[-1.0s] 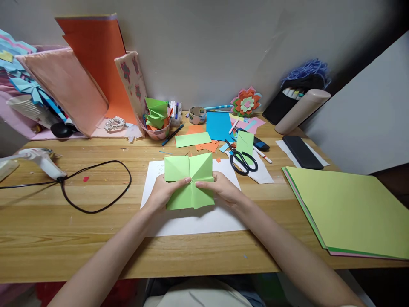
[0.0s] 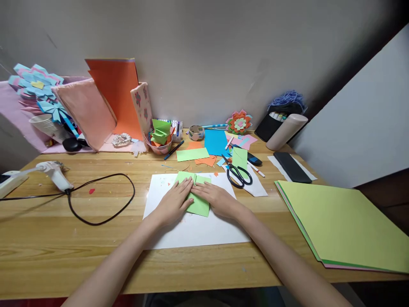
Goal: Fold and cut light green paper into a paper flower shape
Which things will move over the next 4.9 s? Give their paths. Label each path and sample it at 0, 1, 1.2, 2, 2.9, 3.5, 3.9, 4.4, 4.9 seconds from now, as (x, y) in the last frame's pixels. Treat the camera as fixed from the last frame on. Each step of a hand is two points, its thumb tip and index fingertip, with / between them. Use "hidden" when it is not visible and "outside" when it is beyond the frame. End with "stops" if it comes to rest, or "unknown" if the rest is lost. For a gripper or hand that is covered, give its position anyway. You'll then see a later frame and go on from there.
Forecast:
folded light green paper: (194, 194) (196, 193) (197, 193) (191, 191) (188, 177) (174, 162) (173, 164) (182, 169) (183, 170)
black-handled scissors: (235, 172) (235, 172) (235, 172) (240, 169) (214, 187) (207, 205) (204, 210) stops
right hand: (209, 198)/(190, 190) (215, 202)/(206, 194) (210, 209)/(201, 195) (238, 176)/(243, 174) (206, 181)/(203, 191) (214, 190)/(198, 215) (210, 195)/(196, 221) (212, 191)/(195, 218) (215, 192)/(197, 217)

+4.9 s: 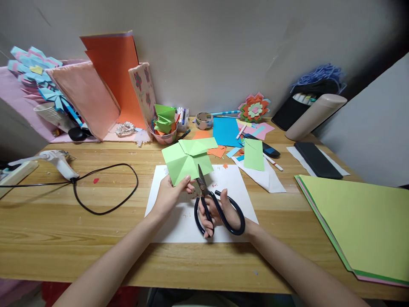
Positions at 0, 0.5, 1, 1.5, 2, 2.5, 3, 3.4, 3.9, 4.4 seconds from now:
left hand: (192, 176)/(191, 177) (192, 176)/(190, 178) (192, 176)/(190, 180) (191, 176)/(190, 178) (192, 177)/(191, 180) (192, 178)/(191, 182) (194, 178)/(192, 181) (192, 177)/(191, 172) (185, 172)/(180, 160) (184, 171)/(179, 159)
right hand: (225, 185)/(203, 211) (225, 194)/(204, 213) (225, 195)/(204, 213) (224, 197)/(204, 212) (226, 196)/(205, 213) (229, 199)/(205, 213) (231, 196)/(206, 214) (227, 204)/(206, 217) (226, 202)/(204, 222) (224, 202)/(206, 221)

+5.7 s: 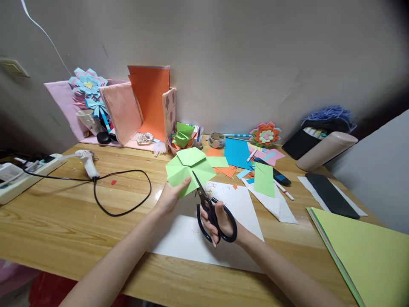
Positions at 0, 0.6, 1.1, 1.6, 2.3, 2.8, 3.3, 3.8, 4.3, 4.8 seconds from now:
folded light green paper: (189, 171) (191, 172) (192, 173) (190, 176) (188, 172) (195, 174) (211, 178) (209, 203) (194, 186) (182, 180)
black-handled scissors: (211, 210) (212, 209) (212, 208) (215, 207) (212, 211) (232, 202) (252, 192) (246, 194) (251, 196) (236, 219)
left hand: (191, 177)/(188, 167) (193, 179)/(190, 168) (193, 179)/(191, 168) (193, 180)/(191, 168) (190, 176)/(188, 166) (200, 187)/(206, 185) (208, 206)/(216, 188) (210, 201)/(210, 188) (198, 186)/(193, 178) (189, 181)/(184, 184)
right hand: (218, 200)/(203, 218) (221, 196)/(204, 217) (222, 196)/(203, 217) (225, 187)/(208, 217) (222, 197)/(203, 222) (211, 198)/(218, 201) (231, 192)/(240, 192) (232, 200)/(237, 198) (263, 182)/(236, 202) (247, 209)/(227, 236)

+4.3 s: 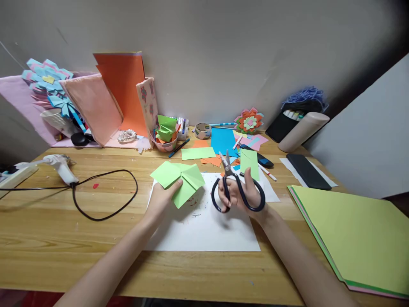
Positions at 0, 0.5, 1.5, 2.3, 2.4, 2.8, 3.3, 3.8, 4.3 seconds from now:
folded light green paper: (180, 180) (167, 176) (175, 171) (150, 159) (148, 160) (151, 164) (147, 161) (152, 165) (149, 163)
black-handled scissors: (234, 182) (221, 207) (217, 214) (184, 208) (179, 208) (180, 204) (187, 205) stops
left hand: (183, 179)/(179, 172) (174, 175)/(170, 179) (177, 175)/(180, 190) (164, 174)/(158, 192) (160, 173)/(155, 190) (158, 172)/(159, 187) (158, 174)/(154, 190) (162, 172)/(160, 191) (163, 171)/(163, 190)
right hand: (244, 168)/(221, 190) (230, 196)/(214, 223) (219, 200)/(210, 228) (181, 194)/(176, 222) (175, 190)/(172, 220) (175, 186)/(170, 216) (177, 193)/(182, 217) (177, 189)/(181, 215) (177, 189)/(179, 217)

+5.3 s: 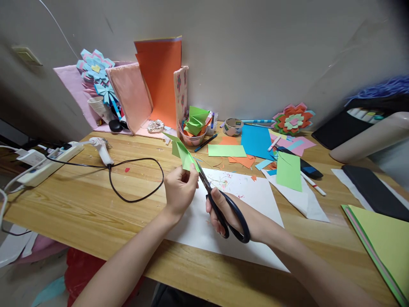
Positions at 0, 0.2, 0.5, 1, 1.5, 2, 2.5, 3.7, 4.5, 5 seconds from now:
black-handled scissors: (218, 203) (217, 203) (217, 202) (218, 202) (216, 202) (216, 202) (215, 202) (214, 201) (216, 199) (231, 194)
left hand: (195, 166)/(195, 185) (196, 166)/(195, 184) (195, 165)/(195, 184) (194, 166)/(195, 184) (193, 167)/(193, 186) (192, 167)/(192, 186) (192, 170)/(193, 189) (193, 171)/(193, 191) (193, 173)/(194, 192) (179, 160)/(181, 176)
right hand: (211, 191)/(208, 215) (209, 190)/(208, 216) (209, 191)/(210, 212) (205, 193)/(212, 211) (208, 191)/(209, 211) (203, 196)/(212, 211) (209, 191)/(208, 210) (208, 190)/(208, 209) (204, 191)/(208, 207) (229, 179)/(222, 205)

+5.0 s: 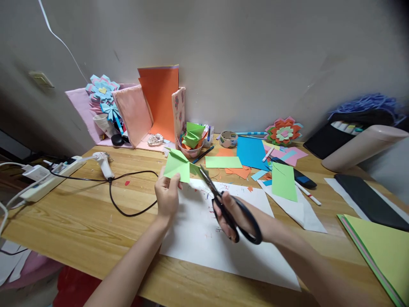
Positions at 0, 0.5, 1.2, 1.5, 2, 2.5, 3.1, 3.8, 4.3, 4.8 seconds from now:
folded light green paper: (180, 166) (196, 192) (213, 158) (198, 172) (188, 163) (181, 158) (189, 165) stops
black-handled scissors: (226, 206) (262, 170) (255, 176) (238, 191) (223, 200) (224, 214) (223, 209) stops
left hand: (177, 174)/(179, 189) (182, 174)/(187, 176) (180, 168)/(216, 175) (215, 194)/(214, 180) (191, 173)/(185, 162) (182, 165)/(179, 158) (189, 172)/(188, 167) stops
right hand: (223, 192)/(218, 217) (239, 169)/(244, 176) (236, 168)/(245, 171) (218, 183)/(226, 185) (222, 181)/(208, 204) (236, 190)/(214, 231) (233, 184)/(214, 221) (229, 189)/(214, 222) (233, 186)/(213, 222) (233, 188)/(214, 222)

